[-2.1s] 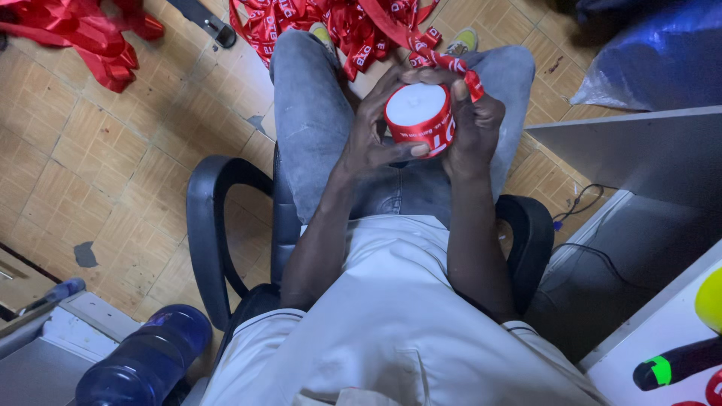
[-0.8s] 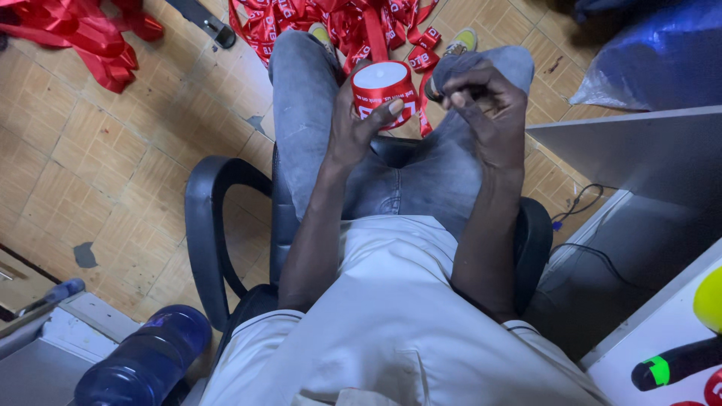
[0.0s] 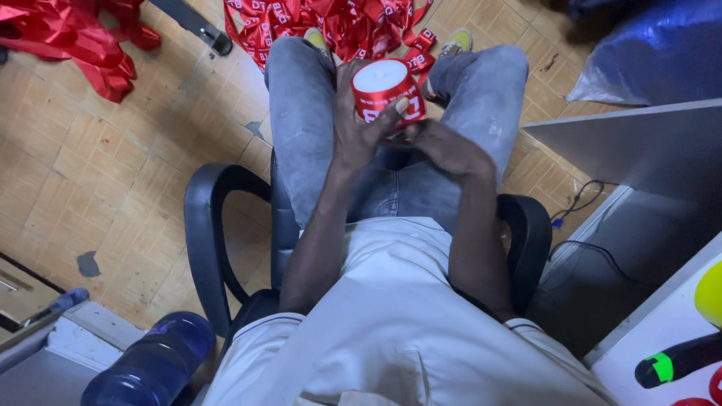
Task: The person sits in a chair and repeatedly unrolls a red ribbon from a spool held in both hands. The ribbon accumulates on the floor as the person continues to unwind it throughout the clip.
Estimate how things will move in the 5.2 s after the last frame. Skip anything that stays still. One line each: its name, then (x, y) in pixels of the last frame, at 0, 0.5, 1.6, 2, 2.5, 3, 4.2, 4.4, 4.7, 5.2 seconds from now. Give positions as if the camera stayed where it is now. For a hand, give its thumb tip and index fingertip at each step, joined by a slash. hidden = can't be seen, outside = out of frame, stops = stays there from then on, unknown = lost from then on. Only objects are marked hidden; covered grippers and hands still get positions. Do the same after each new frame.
red ribbon roll with white core: (385, 90) (392, 90) (406, 103) (406, 104) (396, 109) (409, 94) (407, 102) (405, 114) (415, 104) (412, 122)
left hand: (407, 101)/(384, 64) (418, 103)/(394, 60) (409, 94)/(416, 62) (399, 96)/(405, 54) (386, 102)/(395, 47) (431, 112)/(412, 68) (424, 123)/(416, 74) (410, 141)/(413, 86) (423, 134)/(424, 83) (409, 151)/(419, 90)
right hand: (411, 125)/(393, 125) (435, 97)/(415, 53) (431, 89)/(425, 74) (432, 89)/(421, 79) (414, 92)/(398, 82) (434, 85)/(430, 73) (432, 86)/(424, 78) (434, 86)/(417, 80) (442, 90)/(453, 82) (440, 90)/(424, 94)

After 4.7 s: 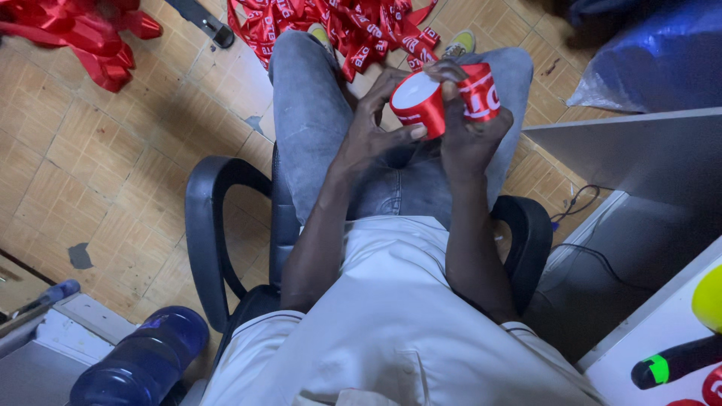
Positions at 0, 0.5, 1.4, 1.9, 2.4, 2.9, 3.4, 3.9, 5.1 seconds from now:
red ribbon roll with white core: (419, 104) (415, 122) (418, 105) (420, 100) (424, 97) (422, 98) (415, 105) (417, 109) (407, 112)
left hand: (426, 134)/(427, 83) (412, 151)/(423, 90) (427, 123)/(421, 82) (432, 124)/(424, 76) (435, 116)/(428, 74) (426, 117)/(430, 83) (421, 123)/(422, 80) (419, 131)/(423, 80) (411, 131)/(414, 80)
right hand: (446, 91)/(457, 83) (444, 90)/(427, 94) (448, 91)/(463, 81) (452, 94)/(471, 83) (454, 87)/(489, 83) (451, 81)/(449, 76) (443, 86)/(443, 77) (449, 83)/(443, 81) (438, 90)/(422, 87)

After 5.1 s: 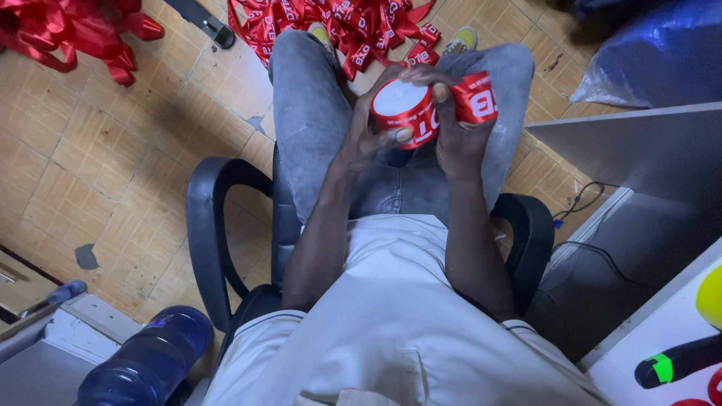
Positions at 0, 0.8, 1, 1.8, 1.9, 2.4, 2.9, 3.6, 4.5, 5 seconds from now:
red ribbon roll with white core: (405, 111) (412, 105) (408, 111) (412, 98) (410, 103) (410, 102) (415, 101) (409, 103) (408, 98) (417, 103)
left hand: (409, 130)/(413, 79) (435, 128)/(422, 77) (435, 128)/(421, 77) (427, 122)/(417, 71) (424, 124)/(416, 77) (425, 130)/(421, 79) (423, 126)/(422, 74) (432, 121)/(419, 78) (426, 119)/(415, 72) (422, 129)/(421, 76)
right hand: (436, 88)/(420, 85) (444, 90)/(434, 84) (445, 91)/(426, 90) (441, 88)/(429, 82) (439, 92)/(424, 83) (439, 87)/(427, 80) (445, 86)/(432, 78) (440, 90)/(420, 86) (434, 98)/(445, 84) (446, 85)/(433, 81)

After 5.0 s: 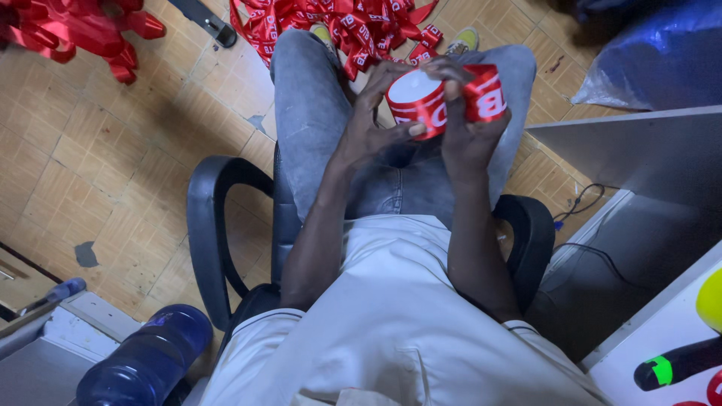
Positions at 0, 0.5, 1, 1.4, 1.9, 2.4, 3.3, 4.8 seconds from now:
red ribbon roll with white core: (417, 101) (413, 103) (419, 107) (414, 121) (412, 119) (411, 103) (414, 105) (402, 118)
left hand: (423, 128)/(422, 75) (422, 133)/(418, 76) (430, 140)/(427, 82) (424, 151)/(424, 86) (424, 142)/(420, 81) (430, 134)/(420, 73) (428, 137)/(421, 79) (411, 137)/(414, 88)
right hand: (447, 83)/(434, 80) (441, 85)/(431, 77) (450, 82)/(427, 82) (446, 88)/(424, 84) (445, 90)/(435, 80) (443, 91)/(465, 78) (443, 84)/(434, 76) (432, 88)/(408, 85)

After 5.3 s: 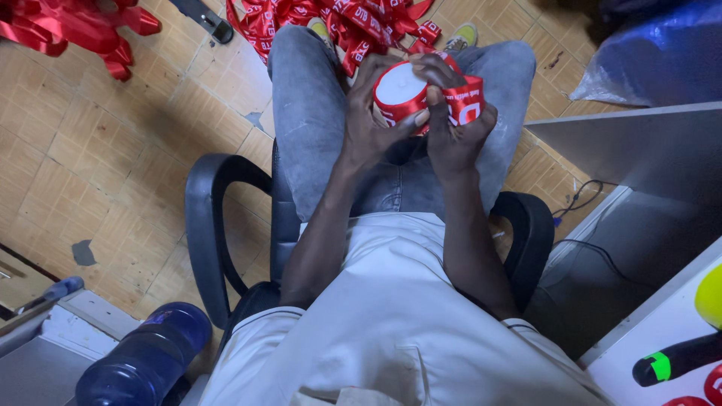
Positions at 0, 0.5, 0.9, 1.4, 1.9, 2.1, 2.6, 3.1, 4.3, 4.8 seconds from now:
red ribbon roll with white core: (403, 96) (409, 95) (397, 89) (391, 91) (384, 84) (393, 85) (401, 95) (396, 108) (407, 100) (411, 97)
left hand: (427, 112)/(411, 69) (430, 116)/(421, 70) (417, 109)/(404, 68) (408, 109)/(400, 72) (407, 96)/(385, 59) (417, 100)/(392, 60) (418, 112)/(406, 67) (401, 131)/(406, 68) (422, 127)/(416, 72) (427, 127)/(420, 73)
right hand: (435, 84)/(419, 73) (443, 82)/(427, 73) (462, 84)/(439, 66) (447, 82)/(438, 76) (390, 142)/(372, 130) (421, 104)/(394, 56) (431, 86)/(426, 66) (429, 83)/(415, 72) (440, 86)/(435, 81) (439, 86)/(434, 73)

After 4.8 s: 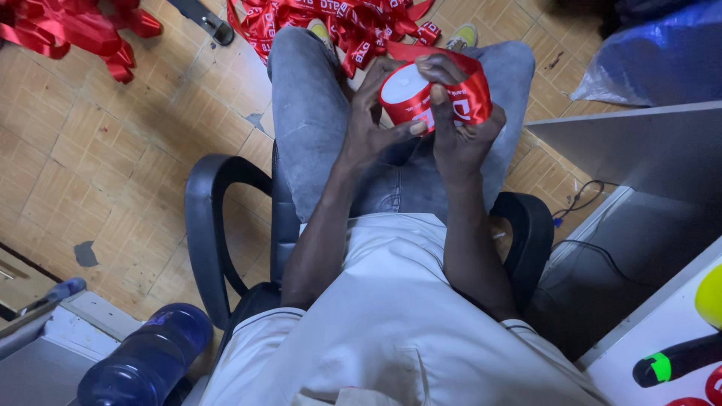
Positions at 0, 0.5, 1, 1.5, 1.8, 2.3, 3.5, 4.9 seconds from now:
red ribbon roll with white core: (408, 97) (416, 97) (413, 93) (418, 91) (422, 95) (415, 89) (412, 99) (413, 113)
left hand: (425, 126)/(418, 73) (424, 119)/(424, 77) (421, 115)/(420, 76) (411, 108)/(402, 58) (394, 95)/(401, 90) (436, 112)/(414, 66) (431, 121)/(423, 78) (418, 137)/(422, 79)
right hand: (436, 85)/(431, 73) (450, 78)/(446, 72) (446, 82)/(468, 81) (452, 74)/(440, 70) (460, 79)/(451, 68) (444, 97)/(472, 86) (444, 90)/(475, 84) (447, 79)/(425, 74)

